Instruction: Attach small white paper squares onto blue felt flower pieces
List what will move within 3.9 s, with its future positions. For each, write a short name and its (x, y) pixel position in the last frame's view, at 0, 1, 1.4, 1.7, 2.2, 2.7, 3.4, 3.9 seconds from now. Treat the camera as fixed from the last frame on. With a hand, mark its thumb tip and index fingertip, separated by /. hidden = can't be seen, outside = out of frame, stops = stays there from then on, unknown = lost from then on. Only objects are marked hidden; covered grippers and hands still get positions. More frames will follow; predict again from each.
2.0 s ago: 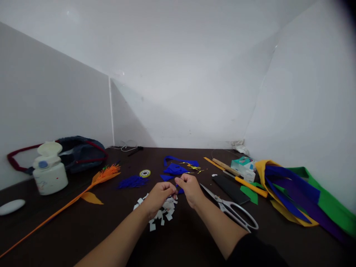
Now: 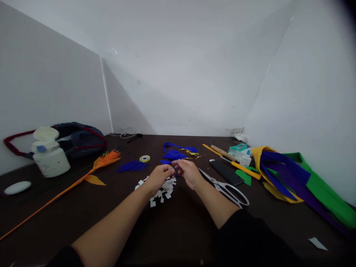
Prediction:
right hand: (178, 161)/(174, 164) (177, 163)/(177, 166) (178, 162)/(177, 165) (178, 163)/(181, 169) (178, 160)/(184, 170) (177, 160)/(181, 171) (174, 166)/(178, 172) (174, 165)/(177, 173)

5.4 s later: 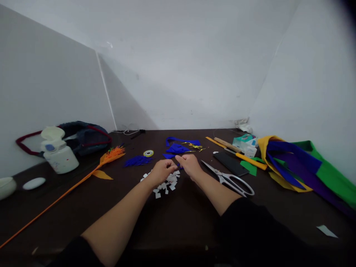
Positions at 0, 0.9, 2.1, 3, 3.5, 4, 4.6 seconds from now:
left hand: (176, 167)/(174, 171) (175, 166)/(175, 170) (176, 161)/(177, 167) (174, 166)/(171, 167) (172, 162)/(174, 166) (175, 164)/(175, 169) (169, 165)/(171, 168)

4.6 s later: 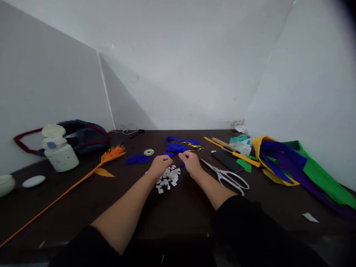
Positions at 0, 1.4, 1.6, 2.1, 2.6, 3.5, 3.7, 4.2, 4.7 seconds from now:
twisted blue petal: (175, 156) (172, 155) (173, 158) (172, 158) (172, 159) (172, 159) (171, 159) (149, 158) hidden
left hand: (171, 162)/(173, 165) (168, 155)/(171, 162) (173, 162)/(172, 166) (171, 162)/(170, 165) (172, 164)/(172, 166) (172, 164)/(172, 166) (171, 163)/(171, 167) (149, 157)/(150, 157) (146, 157)/(149, 155)
right hand: (180, 154)/(181, 160) (177, 152)/(179, 160) (176, 155)/(178, 161) (177, 153)/(174, 156) (175, 156)/(177, 163) (174, 157)/(176, 164) (173, 156)/(176, 164) (187, 154)/(185, 155) (185, 162)/(184, 158)

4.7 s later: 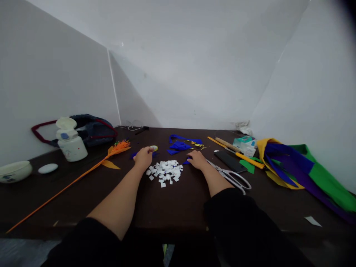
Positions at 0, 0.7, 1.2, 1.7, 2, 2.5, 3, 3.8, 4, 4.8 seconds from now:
stack of blue triangles: (186, 163) (179, 155) (179, 156) (178, 156) (178, 156) (177, 155) (176, 157) (180, 157) (189, 163) (201, 162)
left hand: (151, 152)/(154, 150) (179, 158)/(177, 156) (175, 157)/(174, 157) (176, 157)/(174, 157) (176, 157)/(174, 157) (176, 157)/(174, 157) (176, 153)/(175, 157) (176, 156)/(174, 156) (173, 155)/(172, 156) (173, 152)/(171, 153)
right hand: (188, 159)/(187, 156) (180, 154)/(181, 153) (183, 155)/(182, 149) (181, 155)/(181, 153) (182, 156)/(182, 154) (181, 157)/(180, 154) (180, 157)/(179, 156) (185, 157)/(185, 156) (194, 158)/(193, 158) (184, 150)/(183, 145)

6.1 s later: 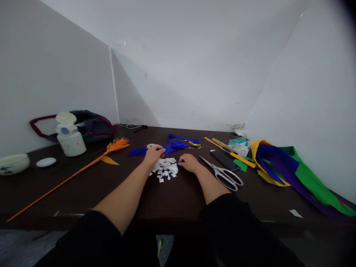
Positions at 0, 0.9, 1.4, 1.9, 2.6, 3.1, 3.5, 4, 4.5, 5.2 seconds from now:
small white paper square: (179, 163) (176, 158) (175, 155) (175, 156) (175, 154) (174, 155) (175, 152) (175, 153) (173, 154) hidden
left hand: (166, 150)/(163, 150) (174, 153)/(171, 153) (170, 150)/(167, 151) stops
right hand: (180, 164)/(180, 164) (179, 157)/(177, 156) (176, 157)/(173, 154) (177, 157)/(176, 156) (176, 155)/(177, 152) (175, 156)/(174, 154) (178, 152)/(177, 152) (176, 154)/(176, 153) (174, 155)/(172, 156) (174, 155)/(176, 159)

